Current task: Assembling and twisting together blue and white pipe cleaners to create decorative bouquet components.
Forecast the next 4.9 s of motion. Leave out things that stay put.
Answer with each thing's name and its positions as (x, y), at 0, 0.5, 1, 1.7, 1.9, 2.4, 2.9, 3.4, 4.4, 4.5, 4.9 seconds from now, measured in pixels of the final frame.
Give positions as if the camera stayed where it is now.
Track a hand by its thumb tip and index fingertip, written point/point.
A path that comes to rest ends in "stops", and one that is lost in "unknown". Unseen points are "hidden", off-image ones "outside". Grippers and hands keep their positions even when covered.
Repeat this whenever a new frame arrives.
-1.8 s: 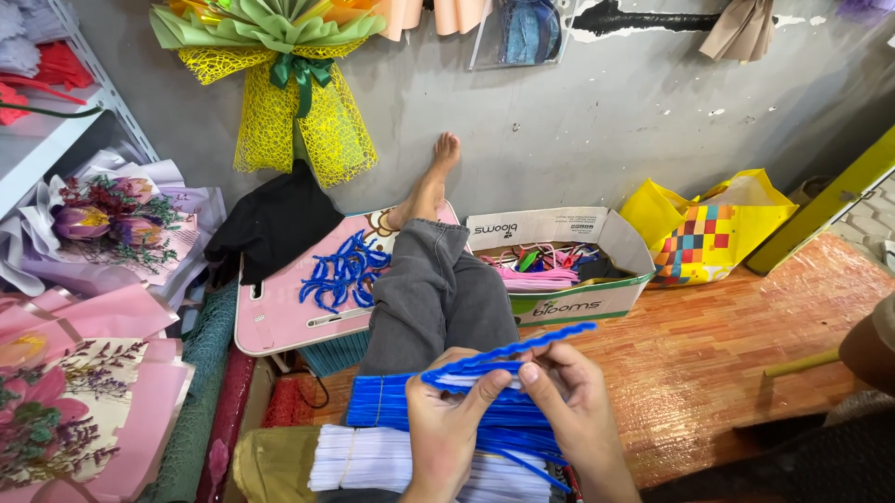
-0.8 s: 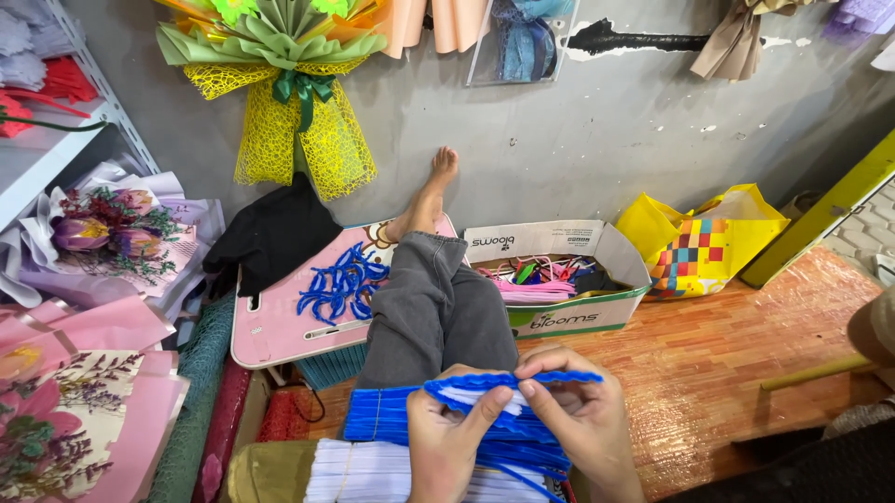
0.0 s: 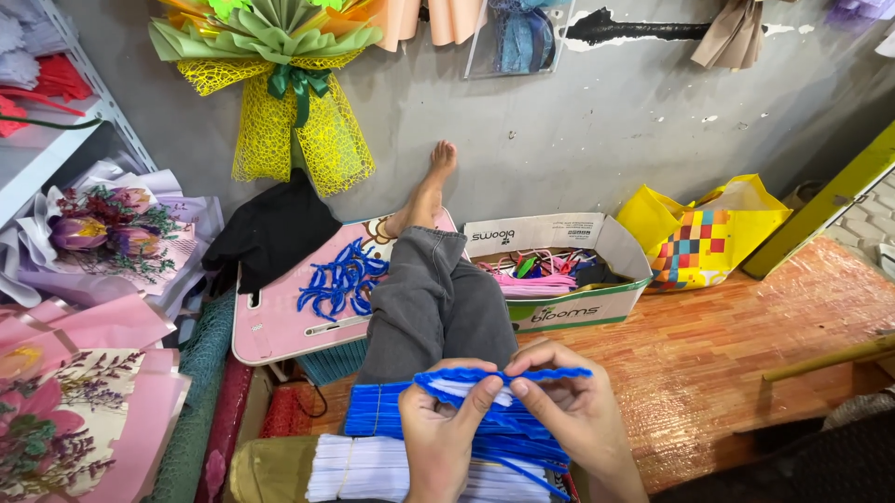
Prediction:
blue and white pipe cleaner petal: (487, 381) (475, 371) (483, 378) (474, 373) (466, 372) (467, 375) (470, 372) (473, 370) (490, 376) stops
left hand: (497, 373)/(494, 374) (472, 360)/(471, 360) (487, 372)/(486, 370) (474, 366)/(474, 367) (467, 363)/(462, 362) (473, 369)/(465, 368) (471, 366)/(469, 362) (477, 365)/(473, 361) (499, 378)/(490, 380) (500, 377)/(492, 378) (493, 375)/(490, 377)
right hand: (512, 383)/(511, 376) (492, 394)/(506, 365) (520, 378)/(506, 356) (499, 381)/(505, 353) (486, 392)/(497, 361) (488, 391)/(494, 360) (492, 383)/(498, 377) (496, 378)/(506, 360) (509, 370)/(512, 360) (510, 371)/(515, 361) (513, 368)/(508, 367)

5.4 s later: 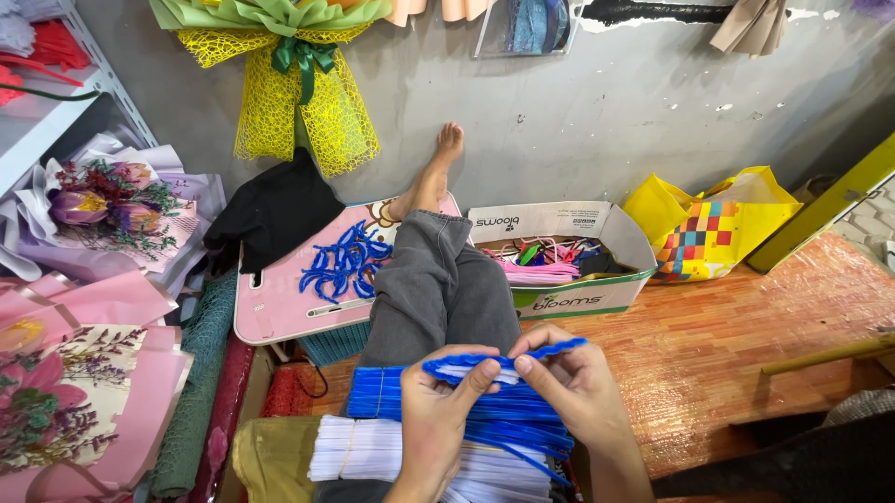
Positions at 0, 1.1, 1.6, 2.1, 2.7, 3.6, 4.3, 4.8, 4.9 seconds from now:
left hand: (499, 360)/(496, 352) (474, 349)/(475, 349) (494, 361)/(492, 359) (493, 363)/(490, 364) (495, 362)/(484, 368) (486, 357)/(482, 354) (492, 361)/(483, 367) (492, 357)/(488, 355) (489, 355)/(486, 356)
right hand: (516, 359)/(511, 360) (494, 375)/(499, 332) (502, 389)/(508, 366) (518, 359)/(514, 360) (516, 357)/(515, 358) (502, 362)/(505, 355) (515, 362)/(503, 345) (514, 353)/(503, 357) (509, 355)/(501, 356)

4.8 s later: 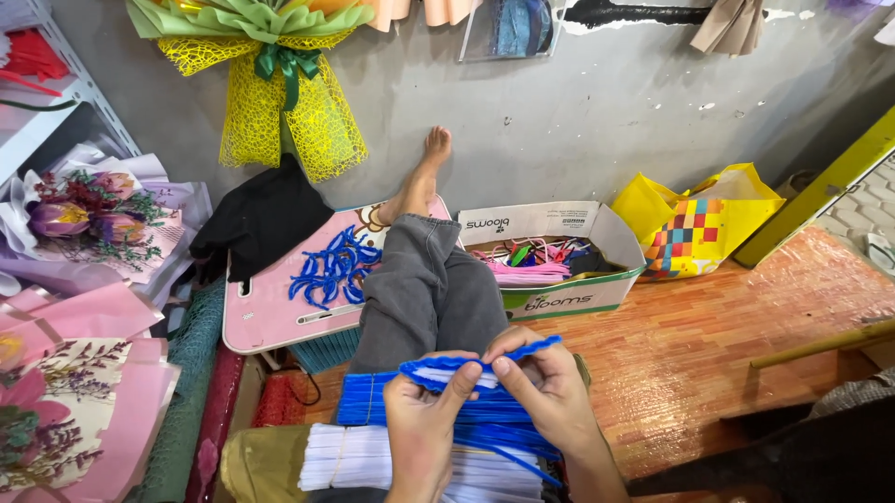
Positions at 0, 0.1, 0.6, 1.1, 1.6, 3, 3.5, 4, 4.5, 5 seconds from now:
right hand: (498, 358)/(488, 362) (493, 360)/(486, 361) (479, 380)/(485, 366) (484, 368)/(485, 363) (488, 363)/(488, 359) (483, 368)/(482, 340) (481, 366)/(479, 367) (477, 369)/(485, 357) (477, 371)/(483, 367) (484, 364)/(483, 359)

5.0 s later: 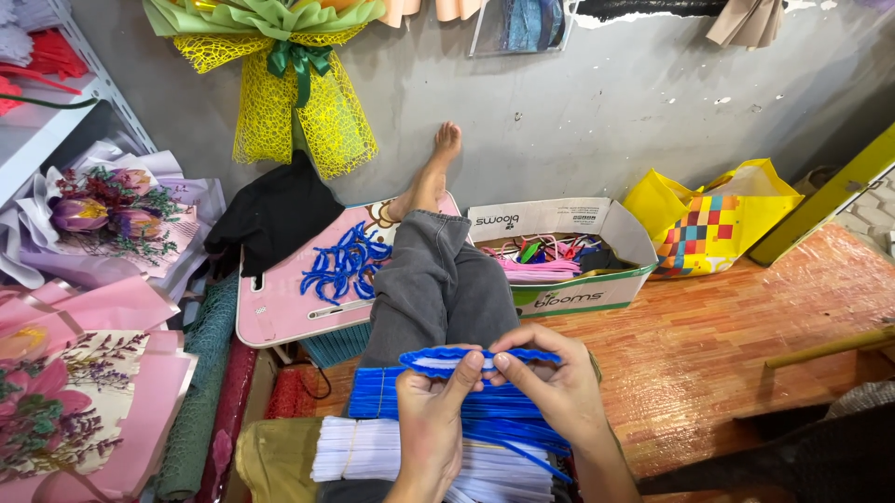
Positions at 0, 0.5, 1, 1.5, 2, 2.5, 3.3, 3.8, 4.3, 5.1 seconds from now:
blue and white pipe cleaner petal: (470, 361) (465, 356) (453, 351) (435, 346) (437, 348) (455, 356) (419, 329) (450, 347) (434, 335) (427, 340)
left hand: (476, 354)/(477, 352) (474, 347)/(474, 348) (457, 341)/(459, 343) (439, 336)/(440, 340) (441, 337)/(444, 340) (481, 350)/(482, 355) (441, 317)/(440, 326) (463, 345)/(463, 348) (446, 323)/(447, 329) (438, 327)/(440, 345)
right hand: (496, 358)/(494, 354) (486, 358)/(484, 350) (509, 353)/(520, 310) (483, 376)/(481, 374) (486, 394)/(468, 392) (485, 314)/(488, 325) (456, 319)/(455, 324) (473, 346)/(472, 346) (454, 337)/(453, 337) (451, 348)/(452, 337)

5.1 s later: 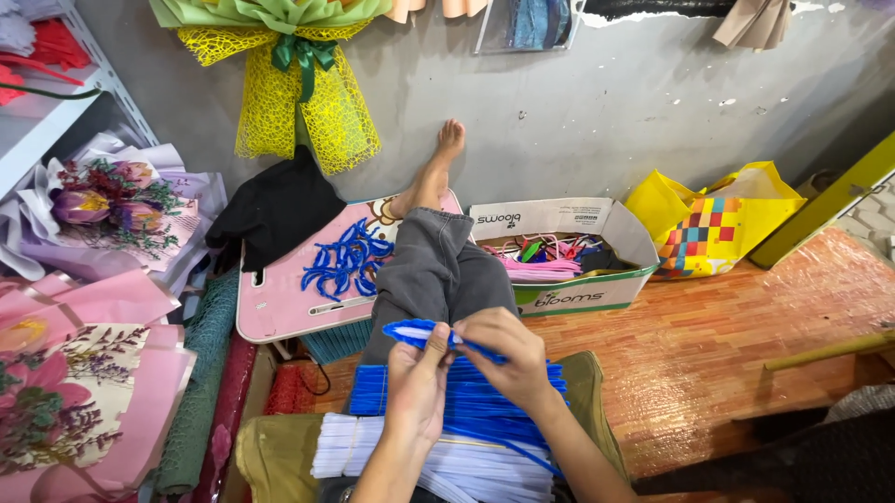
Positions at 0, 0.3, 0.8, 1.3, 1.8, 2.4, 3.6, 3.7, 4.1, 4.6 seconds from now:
blue and white pipe cleaner petal: (432, 337) (423, 338) (415, 339) (419, 351) (432, 309) (484, 333) (476, 353) (478, 348) (476, 337) (476, 331)
left hand: (443, 323)/(445, 342) (447, 327)/(446, 344) (434, 326)/(431, 340) (447, 332)/(439, 345) (447, 323)/(453, 310) (481, 349)/(485, 364) (466, 348)/(464, 361) (464, 348)/(461, 360) (463, 349)/(462, 356) (471, 345)/(468, 353)
right hand: (456, 345)/(458, 334) (461, 348)/(460, 339) (447, 352)/(451, 339) (453, 343)/(460, 344) (453, 349)/(461, 323) (481, 340)/(485, 348) (491, 345)/(462, 334) (474, 342)/(460, 332) (471, 336)/(459, 323) (486, 331)/(466, 312)

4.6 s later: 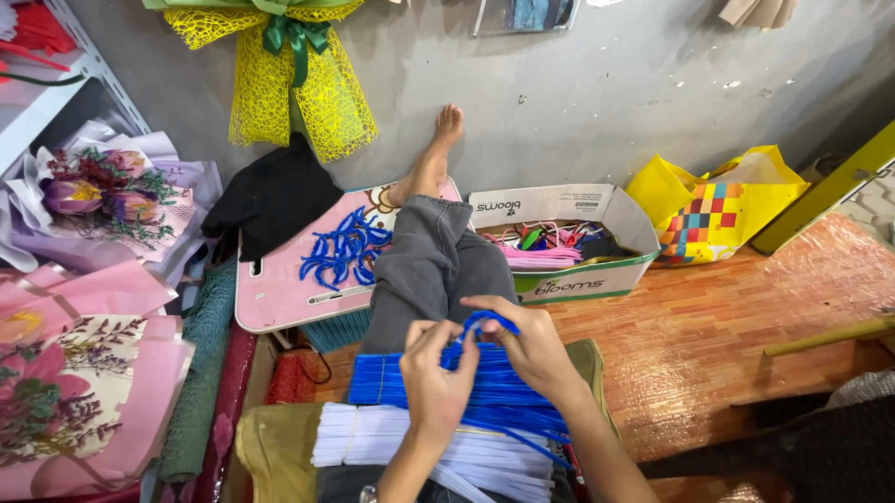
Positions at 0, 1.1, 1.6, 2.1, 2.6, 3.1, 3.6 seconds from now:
blue and white pipe cleaner petal: (474, 320) (467, 318) (457, 312) (478, 335) stops
left hand: (469, 334)/(466, 343) (455, 331)/(453, 336) (447, 328)/(445, 335) (464, 329)/(459, 345) (475, 338)/(474, 351) (483, 340)/(476, 362) (467, 337)/(470, 336)
right hand: (485, 320)/(464, 301) (488, 315)/(499, 314) (478, 331)/(494, 302) (475, 338)/(469, 322) (482, 336)/(470, 314) (494, 329)/(472, 315) (491, 368)/(493, 309)

